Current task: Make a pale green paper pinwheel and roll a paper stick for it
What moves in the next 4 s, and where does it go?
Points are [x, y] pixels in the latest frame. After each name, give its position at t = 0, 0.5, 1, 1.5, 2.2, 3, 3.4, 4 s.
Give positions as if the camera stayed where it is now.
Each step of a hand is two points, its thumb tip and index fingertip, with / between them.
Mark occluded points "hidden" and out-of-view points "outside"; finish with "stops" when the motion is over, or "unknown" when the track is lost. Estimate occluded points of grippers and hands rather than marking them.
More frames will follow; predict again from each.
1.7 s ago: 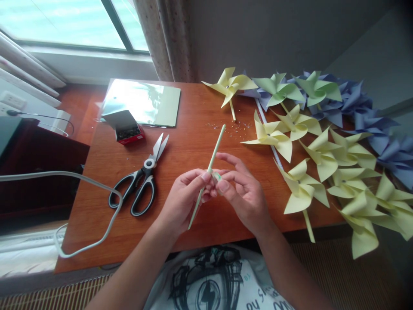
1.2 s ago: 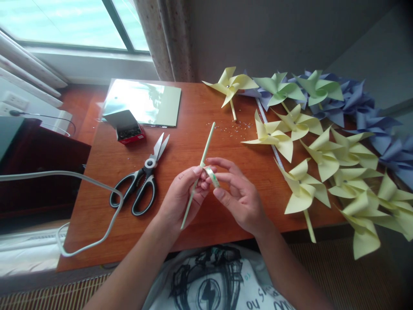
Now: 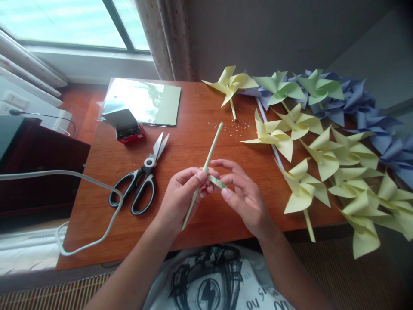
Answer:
right hand: [221, 190]/[213, 191] [220, 193]/[217, 200] [223, 193]/[212, 195] stops

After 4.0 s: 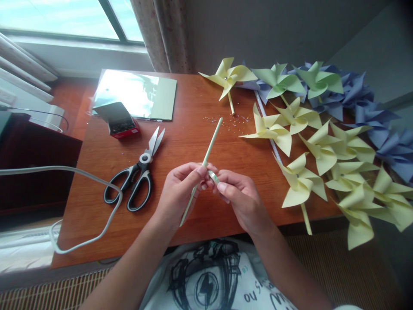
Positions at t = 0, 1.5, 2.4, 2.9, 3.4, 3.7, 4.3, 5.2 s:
left hand: [210, 166]/[213, 173] [209, 168]/[206, 180] [207, 165]/[204, 176] [209, 169]/[208, 181] [212, 172]/[214, 181] stops
right hand: [216, 185]/[211, 192] [219, 180]/[209, 181] [227, 181]/[229, 183] [216, 186]/[224, 186] [224, 181]/[223, 183] [222, 188]/[216, 195] [224, 189]/[213, 196] [233, 178]/[226, 172]

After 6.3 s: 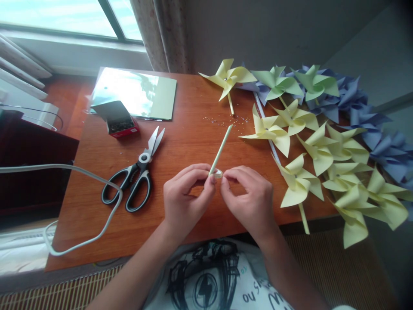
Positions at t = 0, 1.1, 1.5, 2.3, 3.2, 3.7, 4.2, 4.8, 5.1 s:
pale green rolled paper stick: [210, 175] [211, 174] [200, 171] [202, 173] [213, 176] [215, 176] [218, 177] [219, 178] [223, 179]
small roll of clear tape: [216, 174] [217, 173] [215, 173] [225, 174] [227, 170] [227, 170] [224, 169] stops
left hand: [218, 179]/[220, 184] [217, 179]/[221, 183] [208, 167]/[212, 172] [209, 168]/[212, 174] [218, 179]/[216, 187] [219, 180]/[217, 188] [219, 182]/[220, 188] [223, 182]/[222, 193] [223, 181]/[227, 197]
right hand: [226, 180]/[221, 184] [227, 179]/[224, 183] [226, 176]/[224, 181] [235, 178]/[226, 183] [228, 174]/[225, 182] [226, 174]/[224, 182] [225, 174]/[225, 182] [223, 175]/[222, 182] [226, 178]/[222, 179]

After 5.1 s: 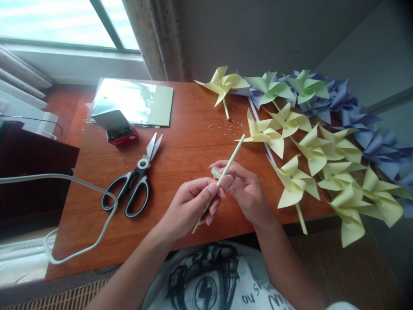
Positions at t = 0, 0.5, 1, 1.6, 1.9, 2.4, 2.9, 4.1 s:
pale green rolled paper stick: [219, 183] [215, 179] [218, 182] [218, 181] [219, 181] [212, 174] [208, 176] [207, 172]
small roll of clear tape: [217, 174] [218, 169] [220, 171] [221, 171] [221, 171] [222, 168] [221, 167] [211, 168]
left hand: [219, 184]/[223, 200] [216, 178]/[217, 189] [219, 181]/[220, 193] [223, 185]/[216, 189] [222, 183]/[219, 192] [215, 176]/[214, 181] [212, 174]/[209, 176] [213, 170]/[208, 174]
right hand: [221, 181]/[218, 183] [223, 177]/[218, 176] [223, 180]/[220, 181] [223, 180]/[222, 182] [222, 181]/[222, 182] [223, 176]/[221, 166] [220, 172]/[221, 164] [159, 190]/[147, 189]

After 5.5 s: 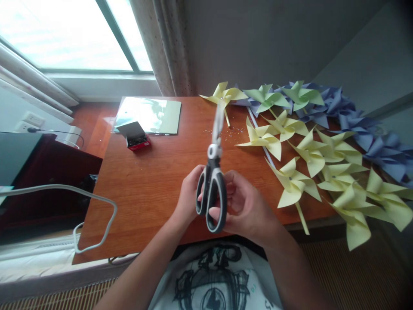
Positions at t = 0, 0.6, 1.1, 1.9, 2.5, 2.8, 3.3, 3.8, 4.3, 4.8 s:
pale green rolled paper stick: hidden [210, 172] [214, 175] [211, 169] [202, 165] [203, 164] [202, 164] [214, 175] [211, 177] [205, 167]
small roll of clear tape: hidden [217, 170] [226, 173] [221, 164] [214, 157] [215, 157] [214, 158] [226, 170] [227, 171] [218, 161]
black and white scissors: [214, 154] [255, 156] [251, 162] [265, 155] [227, 199] [224, 202] [227, 201] [266, 159] [263, 166] [237, 180]
left hand: [222, 180]/[214, 177] [214, 171]/[213, 175] [219, 175]/[216, 177] [214, 171]/[213, 173] [205, 165]/[203, 167] [205, 165]/[203, 167] [205, 166]/[202, 169] [217, 174]/[214, 178] [216, 173]/[212, 178] [209, 169]/[206, 173]
right hand: [207, 212]/[213, 187] [227, 185]/[233, 176] [230, 179]/[234, 172] [234, 180]/[244, 175] [250, 226]/[232, 236] [243, 226]/[229, 239] [246, 228]/[233, 238] [232, 174]/[244, 169] [231, 173]/[241, 168] [248, 207]/[236, 213]

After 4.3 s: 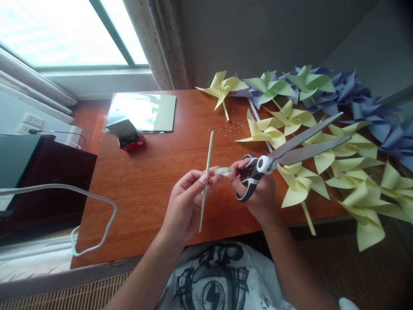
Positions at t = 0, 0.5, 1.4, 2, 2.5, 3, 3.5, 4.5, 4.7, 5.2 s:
pale green rolled paper stick: [206, 179] [199, 169] [200, 170] [198, 168] [201, 174] [201, 171] [201, 170] [208, 165] [206, 164] [204, 164]
small roll of clear tape: [224, 171] [214, 161] [215, 162] [214, 161] [219, 164] [220, 163] [211, 159] [224, 168] stops
black and white scissors: [265, 164] [236, 181] [221, 198] [219, 198] [218, 195] [217, 193] [216, 192] [216, 189] stops
left hand: [211, 175]/[207, 180] [204, 170]/[201, 175] [202, 172]/[202, 176] [200, 171]/[197, 174] [205, 173]/[202, 180] [204, 171]/[201, 178] [204, 172]/[200, 176] [211, 169]/[207, 173] [208, 167]/[205, 173] [207, 165]/[203, 172]
right hand: [229, 174]/[240, 168] [247, 214]/[235, 218] [239, 226]/[225, 237] [233, 225]/[221, 236] unknown

